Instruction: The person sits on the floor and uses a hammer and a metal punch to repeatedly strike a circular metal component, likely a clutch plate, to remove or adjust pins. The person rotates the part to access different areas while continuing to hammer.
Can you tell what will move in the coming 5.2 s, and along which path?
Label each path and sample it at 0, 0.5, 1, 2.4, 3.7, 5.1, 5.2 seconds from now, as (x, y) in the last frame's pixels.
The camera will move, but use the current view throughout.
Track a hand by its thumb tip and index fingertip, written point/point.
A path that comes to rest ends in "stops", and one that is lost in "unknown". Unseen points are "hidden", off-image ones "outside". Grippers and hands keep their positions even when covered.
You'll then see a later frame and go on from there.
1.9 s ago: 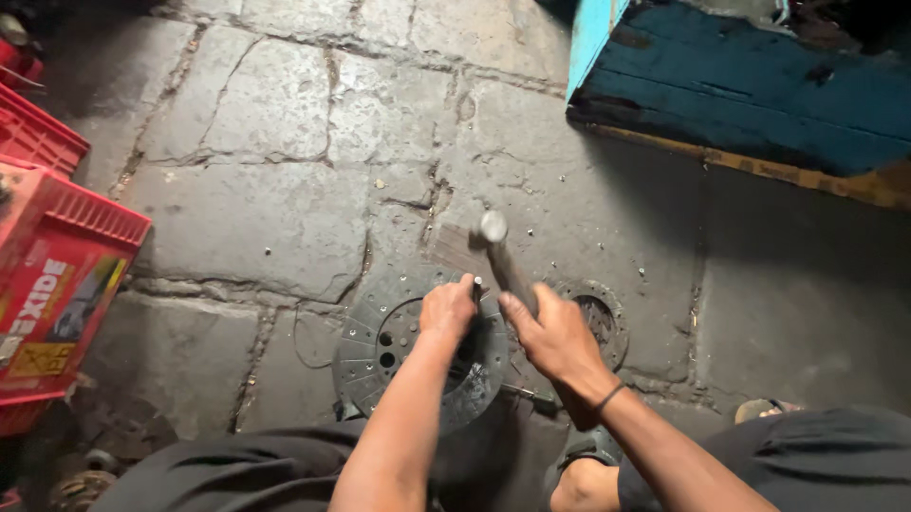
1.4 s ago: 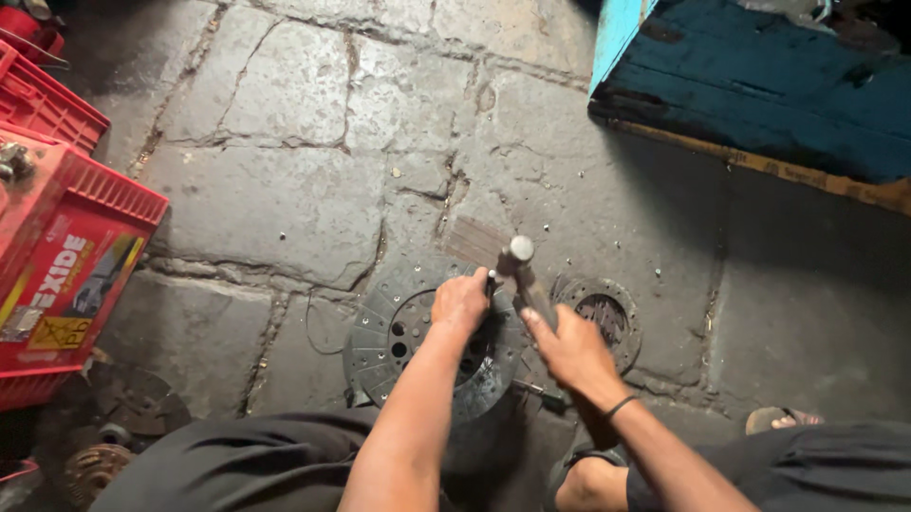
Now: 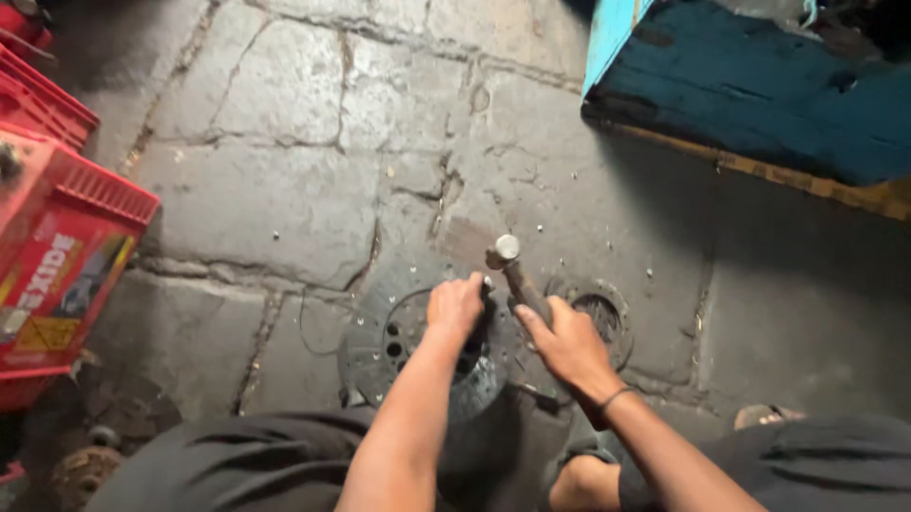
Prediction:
wooden-handled hammer: (525, 290) (602, 318) (633, 360) (505, 386) (522, 370) (596, 229) (751, 213)
metal punch: (485, 290) (448, 256) (383, 279) (397, 255) (447, 286) (477, 299) (480, 300)
left hand: (476, 292)/(476, 290) (462, 238)/(453, 266) (401, 265)/(406, 287) (420, 248)/(402, 256) (464, 285)/(448, 297) (474, 303)/(467, 298) (476, 301)/(469, 297)
right hand: (523, 321)/(545, 330) (594, 328)/(603, 353) (619, 325)/(615, 359) (495, 363)/(496, 383) (513, 348)/(512, 360) (561, 278)/(576, 264) (607, 245)/(631, 233)

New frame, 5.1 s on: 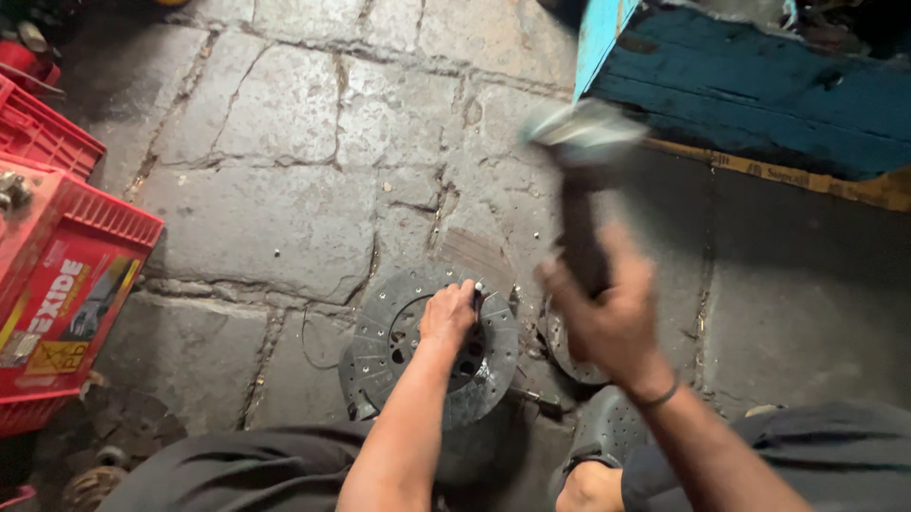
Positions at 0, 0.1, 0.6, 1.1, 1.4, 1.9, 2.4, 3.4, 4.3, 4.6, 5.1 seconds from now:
wooden-handled hammer: (581, 220) (725, 197) (533, 275) (517, 318) (526, 224) (544, 328) (560, 321) (520, 288) (563, 308) (545, 324) (543, 328)
left hand: (473, 300)/(467, 295) (476, 298)/(468, 294) (469, 293)/(468, 288) (474, 294)/(468, 290) (473, 298)/(468, 290) (476, 299)/(467, 295) (474, 301)/(467, 294) (470, 300)/(469, 291) (482, 313)/(468, 314) (486, 295)/(470, 301) (491, 294)/(476, 293)
right hand: (549, 270)/(564, 255) (588, 235)/(611, 222) (536, 309)/(551, 286) (511, 347)/(519, 326) (524, 278)/(548, 259) (535, 353)/(553, 340) (503, 316)/(522, 300) (527, 325)/(548, 307) (549, 341)/(566, 329) (531, 362)/(541, 351) (533, 364)/(547, 361)

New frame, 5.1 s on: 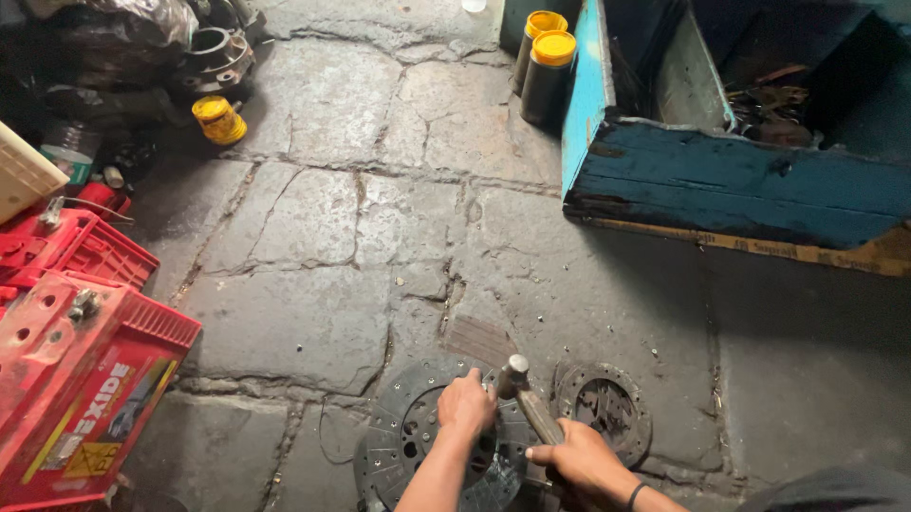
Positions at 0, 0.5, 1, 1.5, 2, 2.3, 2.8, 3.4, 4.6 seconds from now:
wooden-handled hammer: (539, 418) (553, 427) (550, 449) (541, 440) (513, 474) (509, 473) (520, 471) (523, 448) (507, 377)
metal punch: (487, 390) (489, 390) (463, 348) (359, 399) (369, 373) (365, 375) (451, 369) (470, 373) (477, 385)
left hand: (491, 385)/(477, 385) (487, 387)/(482, 392) (480, 339)/(480, 361) (355, 389)/(355, 410) (363, 360)/(361, 385) (370, 360)/(358, 383) (466, 368)/(451, 364) (477, 379)/(471, 367) (474, 385)/(468, 384)
right hand: (532, 456)/(547, 452) (535, 449)/(549, 453) (528, 462)/(543, 467) (516, 432)/(521, 435) (491, 464)/(501, 479) (489, 466)/(497, 477) (497, 453)/(508, 468) (500, 433)/(506, 445) (494, 406)/(515, 396)

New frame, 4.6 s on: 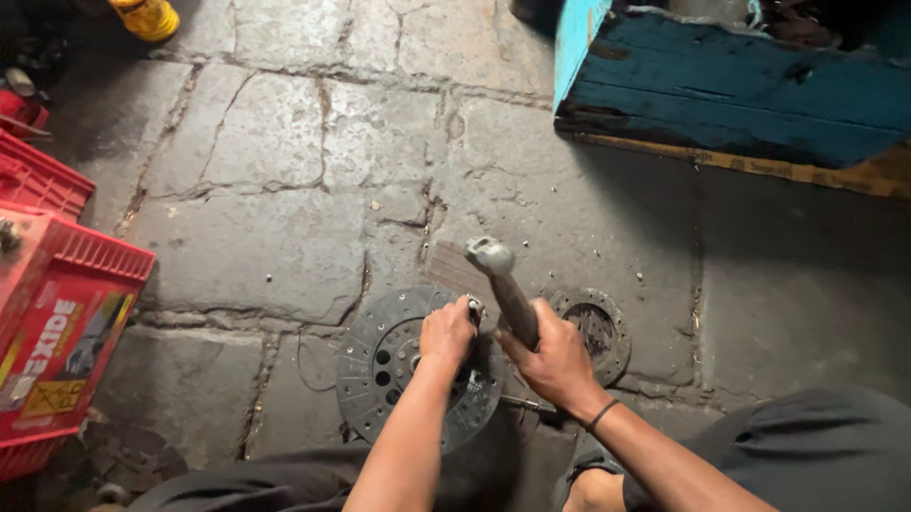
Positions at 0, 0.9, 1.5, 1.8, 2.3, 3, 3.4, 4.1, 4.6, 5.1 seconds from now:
wooden-handled hammer: (512, 306) (517, 298) (683, 252) (527, 313) (587, 329) (576, 304) (559, 252) (559, 221) (513, 323) (529, 304)
right hand: (499, 338)/(521, 326) (505, 327)/(531, 322) (561, 270)/(582, 263) (524, 340)/(545, 326) (519, 319)/(527, 312) (518, 298)/(531, 295) (530, 293)/(558, 290) (522, 259)/(555, 263) (510, 358)/(530, 330) (503, 315)/(518, 307)

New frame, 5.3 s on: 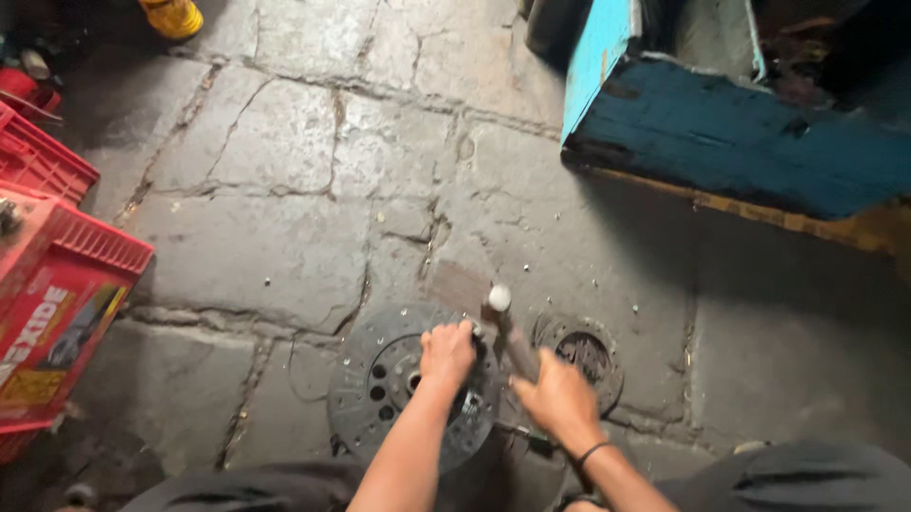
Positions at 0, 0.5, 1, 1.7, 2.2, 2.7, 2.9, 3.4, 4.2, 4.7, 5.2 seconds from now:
wooden-handled hammer: (521, 353) (554, 367) (522, 395) (509, 404) (512, 402) (541, 325) (594, 318) (532, 304) (561, 248) (506, 337) (518, 330)
metal punch: (475, 338) (418, 300) (344, 332) (363, 295) (444, 321) (464, 333) stops
left hand: (465, 332)/(465, 327) (431, 286)/(428, 307) (348, 321)/(338, 348) (380, 286)/(366, 301) (459, 321)/(444, 331) (466, 335)/(457, 331) stops
right hand: (510, 375)/(538, 361) (531, 364)/(545, 364) (501, 385)/(506, 391) (494, 389)/(498, 396) (496, 389)/(499, 397) (514, 353)/(539, 344) (530, 328)/(546, 318) (519, 342)/(547, 326) (528, 296)/(560, 293) (508, 379)/(520, 358) (522, 349)/(525, 331)

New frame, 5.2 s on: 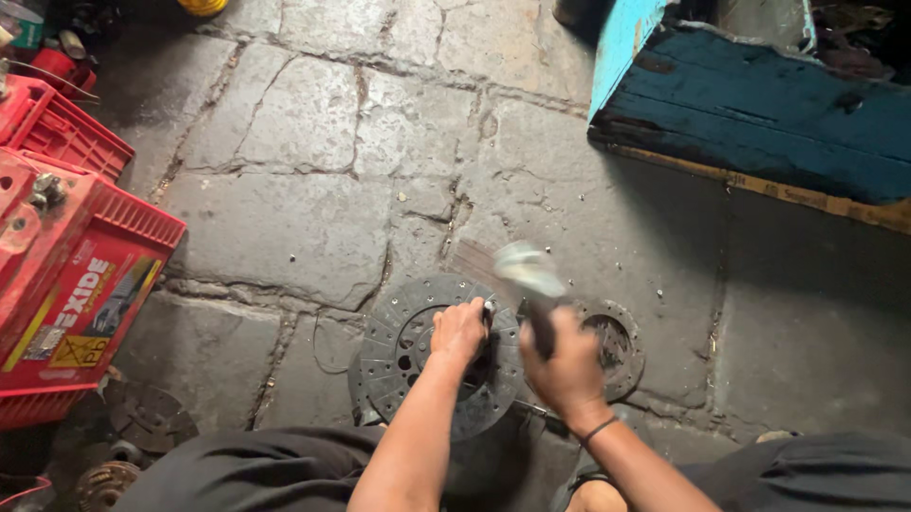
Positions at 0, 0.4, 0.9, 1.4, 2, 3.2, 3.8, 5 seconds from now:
wooden-handled hammer: (538, 310) (602, 206) (537, 288) (527, 344) (590, 323) (539, 354) (533, 364) (517, 410)
metal punch: (487, 313) (486, 315) (488, 312) (491, 313) (493, 320) (484, 326) (497, 297) (380, 286)
left hand: (486, 312)/(479, 312) (482, 318)/(476, 313) (483, 315)/(479, 313) (485, 314)/(480, 313) (484, 319)/(480, 318) (493, 324)/(478, 328) (506, 291)/(491, 308) (394, 274)/(381, 288)
right hand: (542, 328)/(545, 311) (557, 257)/(589, 258) (543, 328)/(561, 310) (526, 352)/(539, 334) (550, 318)/(568, 312) (526, 384)/(545, 373) (518, 394)/(538, 379) (502, 387)/(500, 398)

